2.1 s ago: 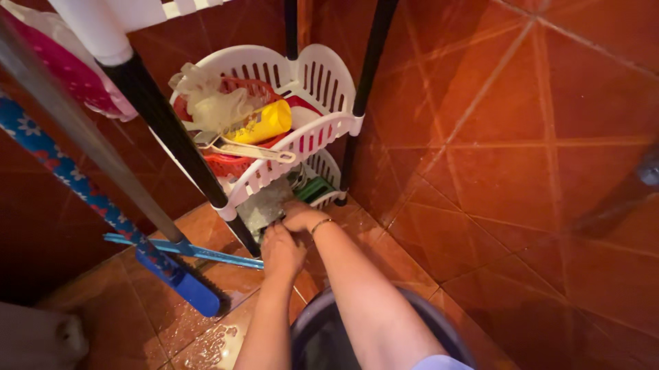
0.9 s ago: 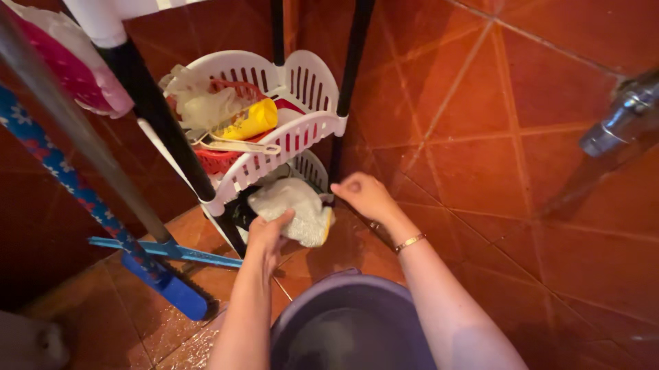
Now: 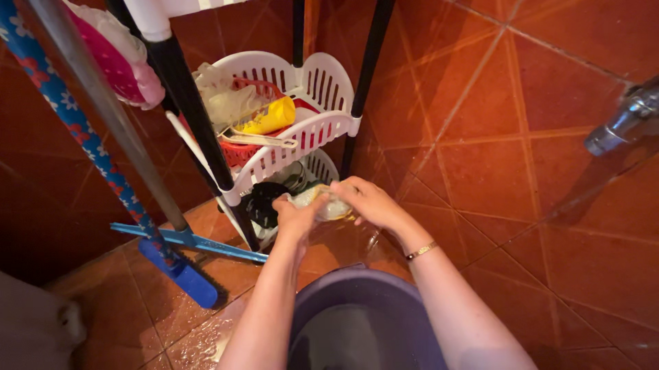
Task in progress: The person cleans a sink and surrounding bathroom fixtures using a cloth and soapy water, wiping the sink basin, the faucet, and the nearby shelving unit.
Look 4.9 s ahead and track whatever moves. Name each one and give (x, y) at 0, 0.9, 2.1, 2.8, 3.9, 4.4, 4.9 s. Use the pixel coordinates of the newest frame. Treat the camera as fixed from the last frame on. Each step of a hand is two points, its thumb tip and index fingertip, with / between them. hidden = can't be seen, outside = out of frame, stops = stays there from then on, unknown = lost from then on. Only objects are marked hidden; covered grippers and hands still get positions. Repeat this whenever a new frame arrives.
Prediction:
white cloth with yellow trim: (322, 203) (329, 208) (316, 221) (271, 223) (265, 233) (281, 236) (316, 215)
black cloth with pale dots: (263, 202) (263, 202) (263, 202) (263, 202) (236, 187) (251, 155) (247, 114)
left hand: (326, 198)/(295, 194) (310, 198)/(317, 191) (294, 195)/(277, 183) (265, 224)/(262, 220) (261, 235)/(245, 236) (264, 231)/(266, 233) (300, 203)/(306, 204)
right hand: (338, 179)/(339, 197) (322, 202)/(329, 165) (316, 221)/(317, 202) (291, 207)/(297, 192) (262, 191)/(272, 174) (307, 161)/(308, 160) (323, 106)/(313, 101)

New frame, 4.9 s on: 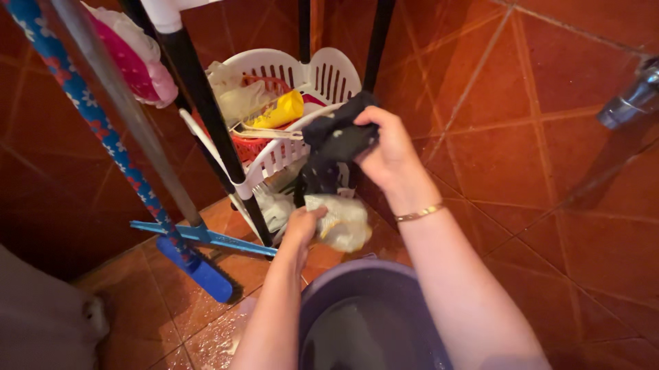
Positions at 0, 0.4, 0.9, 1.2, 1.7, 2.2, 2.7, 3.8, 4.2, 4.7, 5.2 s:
white cloth with yellow trim: (341, 222) (302, 218) (293, 218) (304, 197) (347, 201) (337, 212) hidden hidden hidden hidden hidden
black cloth with pale dots: (332, 146) (341, 217) (323, 228) (327, 220) (324, 200) (315, 211) (287, 193) (264, 212) (281, 205) stops
left hand: (326, 210)/(330, 210) (298, 202)/(299, 192) (301, 209)/(309, 191) (287, 206)/(283, 200) (288, 189)/(319, 192) (299, 203)/(309, 198) (265, 226)/(269, 227) (267, 230)/(271, 225) (287, 231)/(287, 229) (294, 228)/(289, 222) (293, 226)/(288, 222)
right hand: (362, 116)/(351, 110) (378, 192)/(380, 202) (322, 227)/(313, 187) (325, 205)/(332, 180) (338, 170)/(332, 178) (338, 183)/(316, 195) (283, 190)/(295, 175) (287, 230)/(280, 219) (309, 204)/(312, 204) (302, 211)/(300, 194) (303, 210)/(299, 201)

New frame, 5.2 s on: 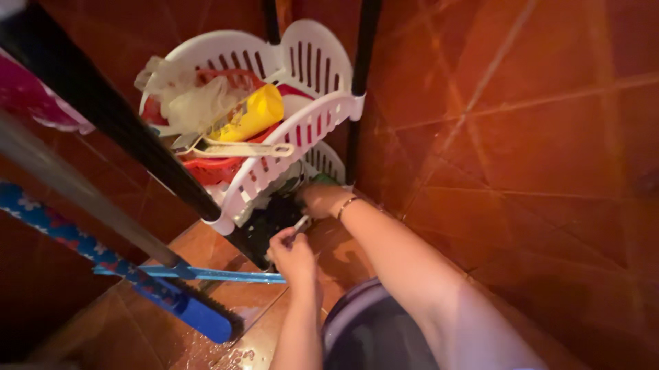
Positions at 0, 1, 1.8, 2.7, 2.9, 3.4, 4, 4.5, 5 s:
black cloth with pale dots: (276, 214) (276, 214) hidden (255, 235) (253, 237) (273, 219) (270, 182) (188, 323) outside
left hand: (301, 235)/(292, 231) (228, 253)/(214, 241) (209, 257)/(189, 229) (247, 266)/(227, 245) (246, 267)/(223, 245) (261, 258)/(236, 261) (300, 245)/(242, 209) (120, 292)/(137, 240) (56, 329)/(101, 297)
right hand: (308, 209)/(300, 199) (229, 259)/(221, 233) (233, 250)/(219, 234) (271, 234)/(254, 214) (269, 222)/(256, 209) (282, 179)/(294, 161) (308, 115)/(275, 119) (231, 157)/(222, 161) (138, 329)/(125, 286)

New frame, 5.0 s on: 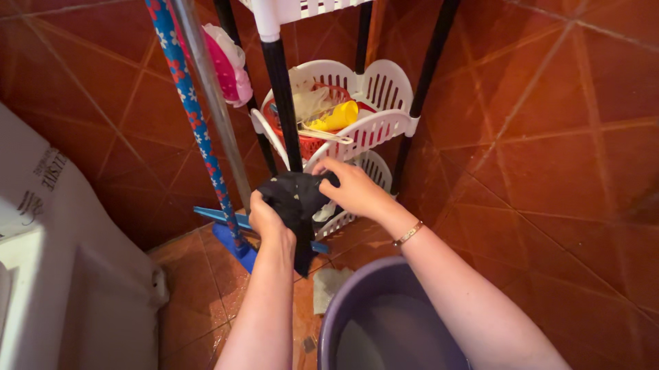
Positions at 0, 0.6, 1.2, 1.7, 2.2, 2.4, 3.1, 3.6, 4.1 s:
black cloth with pale dots: (295, 206) (277, 179) (278, 148) (281, 175) (275, 160) (277, 171) (289, 177) (297, 185) (296, 183)
left hand: (261, 189)/(274, 186) (278, 177)/(265, 169) (286, 150)/(268, 139) (282, 176)/(274, 166) (284, 166)/(273, 149) (278, 180)/(268, 167) (288, 186)/(279, 171) stops
right hand: (321, 185)/(317, 173) (312, 188)/(320, 175) (310, 179)/(321, 170) (312, 181)/(323, 172) (309, 181)/(321, 177) (307, 182)/(321, 178) (325, 246)/(322, 245) (352, 284)/(353, 287) (344, 283)/(352, 282)

